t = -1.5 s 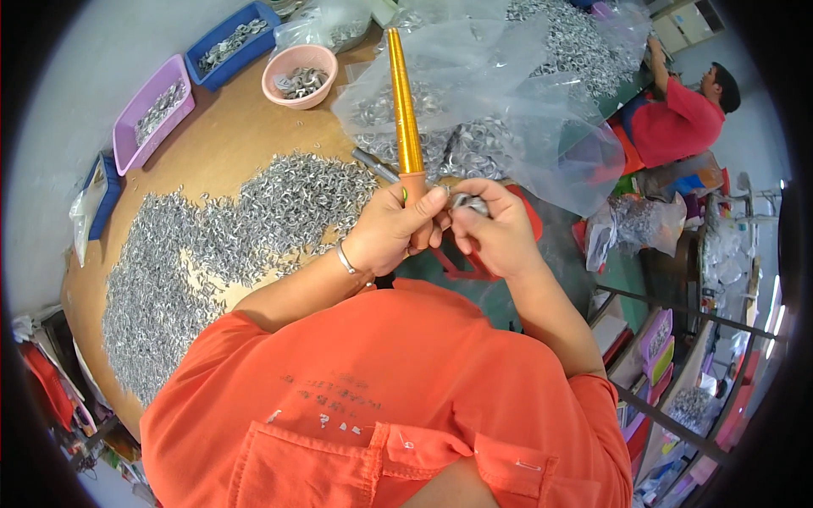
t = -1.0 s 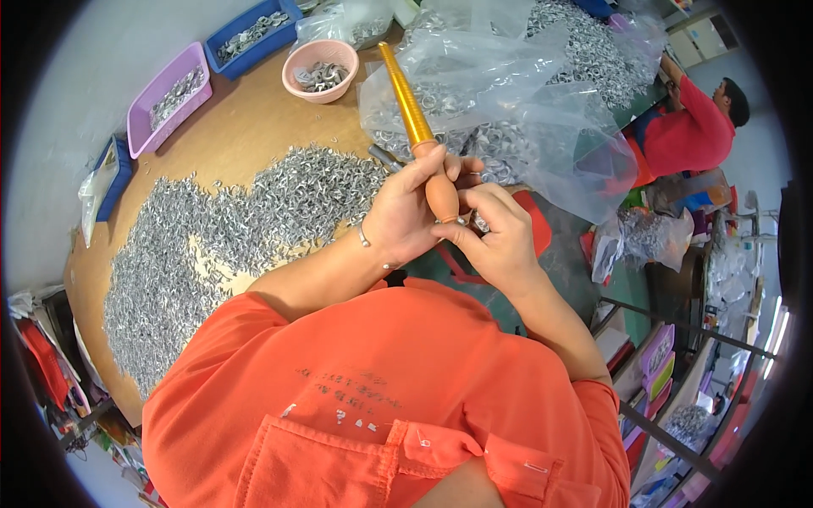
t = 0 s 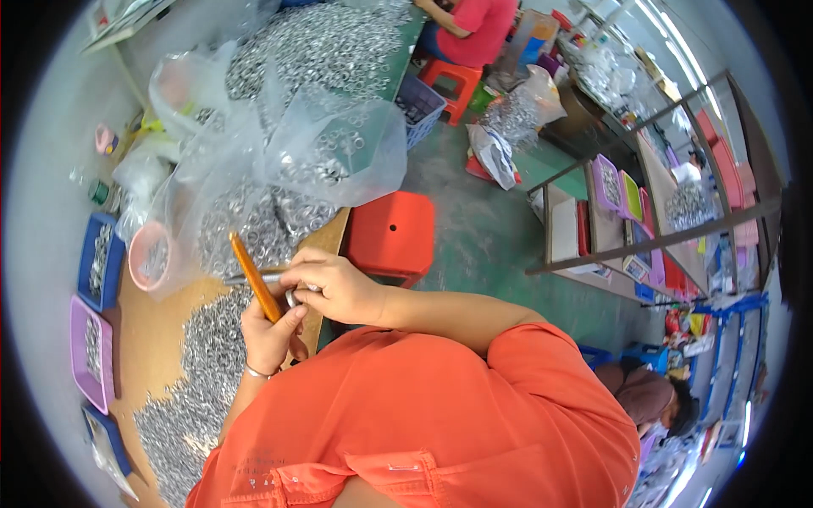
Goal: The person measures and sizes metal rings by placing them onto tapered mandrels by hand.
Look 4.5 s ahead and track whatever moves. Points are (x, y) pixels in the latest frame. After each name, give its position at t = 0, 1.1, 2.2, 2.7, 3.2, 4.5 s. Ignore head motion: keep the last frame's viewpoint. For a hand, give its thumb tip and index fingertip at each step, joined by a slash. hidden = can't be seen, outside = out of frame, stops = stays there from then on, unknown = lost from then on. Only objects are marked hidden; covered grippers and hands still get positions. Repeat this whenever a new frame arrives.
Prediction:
gold tapered ring mandrel with orange handle: (258, 287) (306, 266) (316, 288) (307, 296) (306, 291) hidden
silver metal ring: (293, 298) (391, 262) (355, 224) (309, 252) (302, 284) (233, 344)
left hand: (301, 306)/(288, 286) (330, 291)/(312, 280) (323, 300)/(309, 288) (316, 305)/(301, 296) (313, 296)/(299, 286) (247, 337)/(233, 333)
right hand: (299, 291)/(288, 283) (401, 246)/(393, 255) (360, 223)/(336, 217) (312, 265)/(297, 247) (310, 304)/(288, 276) (241, 365)/(240, 360)

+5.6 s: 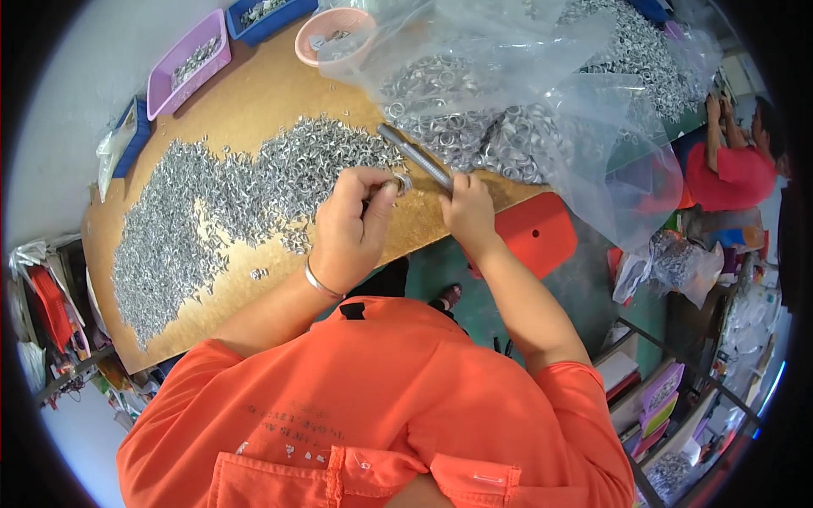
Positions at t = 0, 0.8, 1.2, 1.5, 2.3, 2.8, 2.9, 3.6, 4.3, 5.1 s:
gold tapered ring mandrel with orange handle: (398, 190) (419, 207) (427, 208) (425, 210) (417, 218) (423, 216) (433, 214) (445, 230) (448, 211) (432, 217)
gray steel mandrel: (427, 165) (497, 211) (516, 243) (543, 265) (473, 243) (478, 237) (475, 234) (478, 245) (550, 240) (486, 231)
silver metal ring: (401, 184) (421, 200) (426, 196) (425, 196) (418, 202) (417, 202) (419, 199) (429, 212) (438, 190) (429, 195)
left hand: (387, 190)/(385, 180) (413, 202)/(412, 194) (419, 200)/(416, 195) (422, 200)/(420, 192) (408, 206)/(408, 199) (416, 213)/(419, 201) (414, 212)/(421, 201) (427, 215)/(439, 206) (435, 199)/(441, 184) (434, 197)/(436, 184)
right hand: (447, 194)/(454, 180) (493, 265)/(508, 228) (497, 285)/(512, 250) (506, 288)/(526, 255) (493, 281)/(506, 248) (492, 276)/(498, 244) (492, 275)/(497, 244) (494, 278)/(500, 246) (520, 279)/(540, 246) (475, 266)/(499, 224)

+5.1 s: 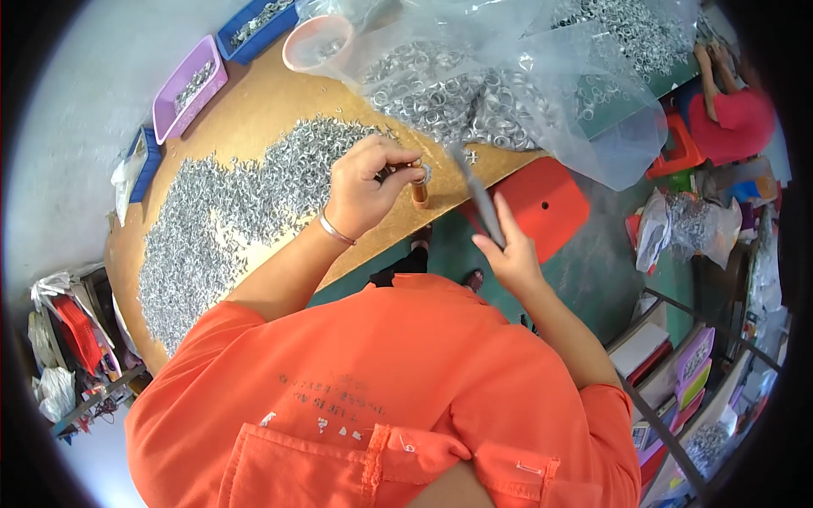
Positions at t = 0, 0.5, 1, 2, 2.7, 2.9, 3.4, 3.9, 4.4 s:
gold tapered ring mandrel with orange handle: (419, 187) (441, 206) (404, 226) (406, 209) (414, 218) (408, 214) (359, 208) (395, 186) (483, 196)
gray steel mandrel: (480, 197) (488, 139) (496, 178) (462, 192) (472, 204) (482, 185) (428, 143) stops
silver metal ring: (423, 173) (465, 177) (427, 189) (430, 191) (440, 198) (439, 191) (446, 187) (439, 191) (490, 232)
left hand: (419, 168)/(417, 154) (429, 242)/(425, 216) (406, 245)/(402, 248) (421, 208)/(410, 214) (428, 223)/(412, 225) (410, 227)/(400, 229) (373, 239)/(372, 238) (421, 199)/(419, 192) (493, 245)/(487, 230)
right hand: (476, 234)/(494, 190) (457, 182)/(473, 139) (503, 219)/(503, 192) (488, 226)/(483, 197) (496, 240)/(489, 212) (495, 220)/(499, 191) (454, 163)/(442, 147) (436, 204)/(440, 192) (470, 257)/(481, 241)

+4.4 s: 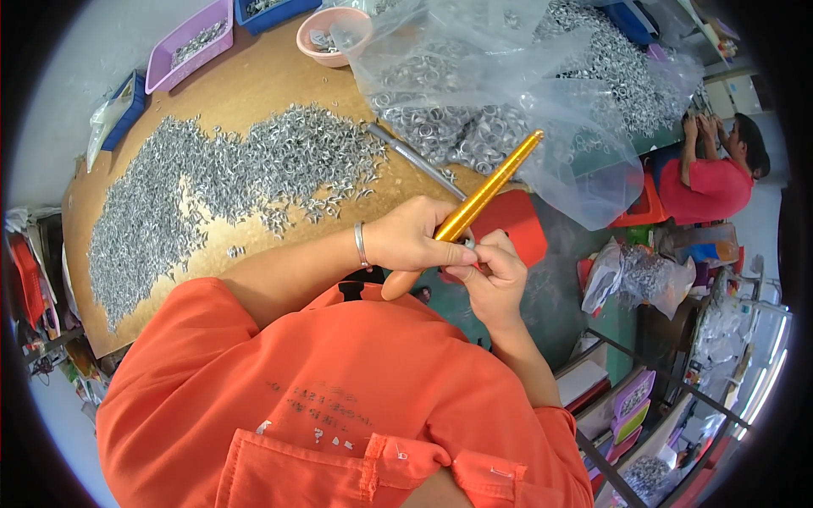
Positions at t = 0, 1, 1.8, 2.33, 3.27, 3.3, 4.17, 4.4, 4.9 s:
gold tapered ring mandrel with orange handle: (467, 212) (484, 210) (485, 210) (485, 194) (488, 227) (492, 223) (494, 200) (501, 206) (502, 211)
silver metal ring: (467, 246) (486, 245) (484, 238) (483, 231) (483, 254) (484, 252) (487, 239) (494, 248) (494, 244)
left hand: (470, 258)/(464, 244) (491, 259)/(491, 240) (487, 253)/(485, 238) (490, 242)/(481, 228) (471, 280)/(479, 248) (475, 277)/(483, 245) (494, 251)/(488, 239) (496, 260)/(492, 248) (488, 265)/(499, 231)
right hand: (444, 267)/(458, 253) (479, 271)/(478, 254) (479, 257)/(489, 249) (469, 252)/(481, 245) (476, 270)/(481, 268) (475, 269)/(480, 265) (474, 261)/(482, 250) (472, 265)/(491, 258) (494, 246)/(493, 236)

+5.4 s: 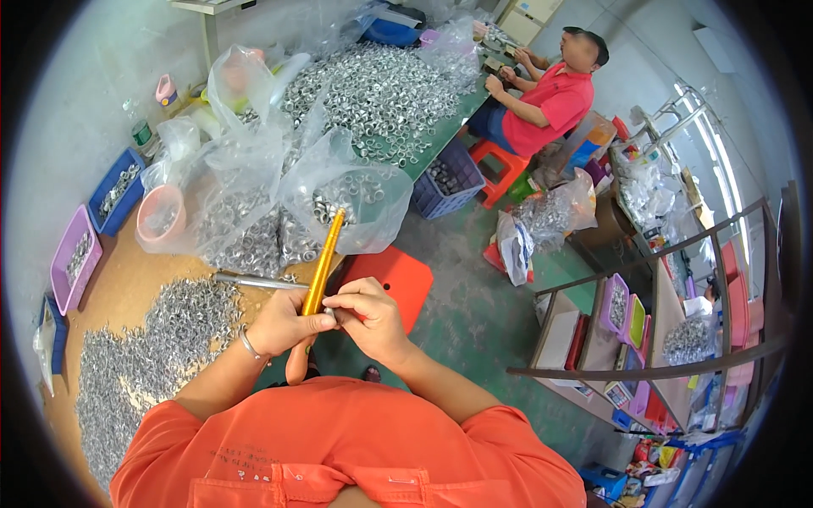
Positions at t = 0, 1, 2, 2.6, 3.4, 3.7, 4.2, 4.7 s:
gold tapered ring mandrel with orange handle: (316, 290) (336, 310) (255, 308) (254, 306) (194, 300) (207, 294) (249, 276) (261, 268)
silver metal ring: (333, 314) (336, 327) (316, 322) (286, 295) (243, 306) (225, 310) (239, 302) hidden
left hand: (334, 317)/(331, 310) (339, 338)/(329, 317) (275, 336)/(262, 328) (267, 313)/(252, 309) (174, 288)/(193, 292) (192, 290)/(225, 286) (231, 295)/(242, 292) (261, 300)/(272, 297)
right hand: (336, 309)/(333, 300) (346, 314)/(338, 323) (322, 319)/(313, 313) (283, 302)/(287, 289) (271, 307)/(274, 306) (241, 306)/(250, 311) (272, 316)/(272, 311) (271, 310)/(275, 295)

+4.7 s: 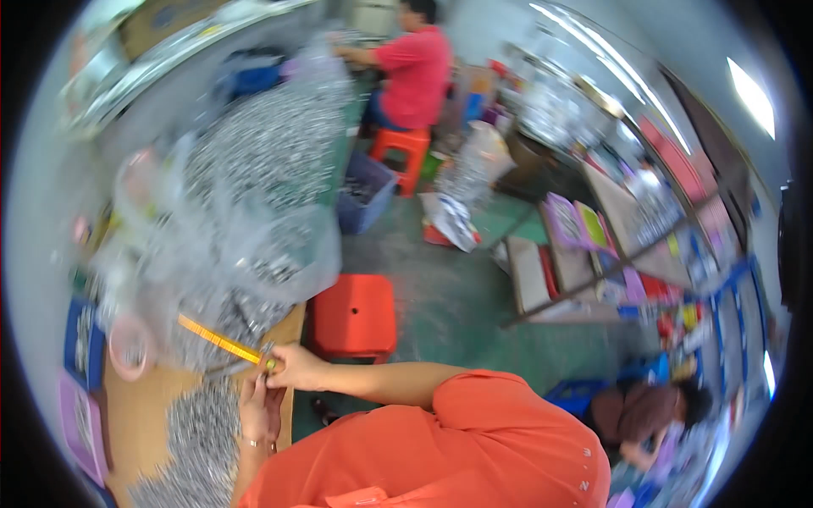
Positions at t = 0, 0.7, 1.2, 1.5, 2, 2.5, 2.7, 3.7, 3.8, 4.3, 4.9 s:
gold tapered ring mandrel with orange handle: (239, 351) (276, 318) (274, 369) (239, 373) (243, 373) (241, 377) (249, 386) (229, 399) (230, 398) (231, 400) (237, 403)
gray steel mandrel: (234, 368) (234, 368) (234, 368) (234, 368) (234, 368) (234, 368) (234, 368) (238, 356) (234, 334) (239, 364) (260, 361)
silver metal ring: hidden hidden hidden (286, 351) (233, 370) (240, 376) (252, 380) (225, 395) (226, 394) (228, 396) (233, 399)
left hand: (255, 378)/(263, 371) (295, 355)/(292, 354) (254, 368)/(250, 357) (255, 378)/(239, 371) (253, 376)/(240, 368) (268, 397)/(231, 375) (256, 393)/(234, 383) (229, 397)/(216, 399) (229, 397)/(217, 399) (230, 402)/(220, 401) (229, 405)/(221, 404)
right hand: (268, 383)/(264, 368) (306, 360)/(303, 346) (319, 386)/(316, 372) (290, 357)/(278, 345) (241, 386)/(231, 366) (249, 390)/(238, 370) (257, 395)/(242, 376) (268, 353)/(253, 330) (266, 341)/(251, 317) (274, 365)/(256, 341) (290, 369)/(277, 346)

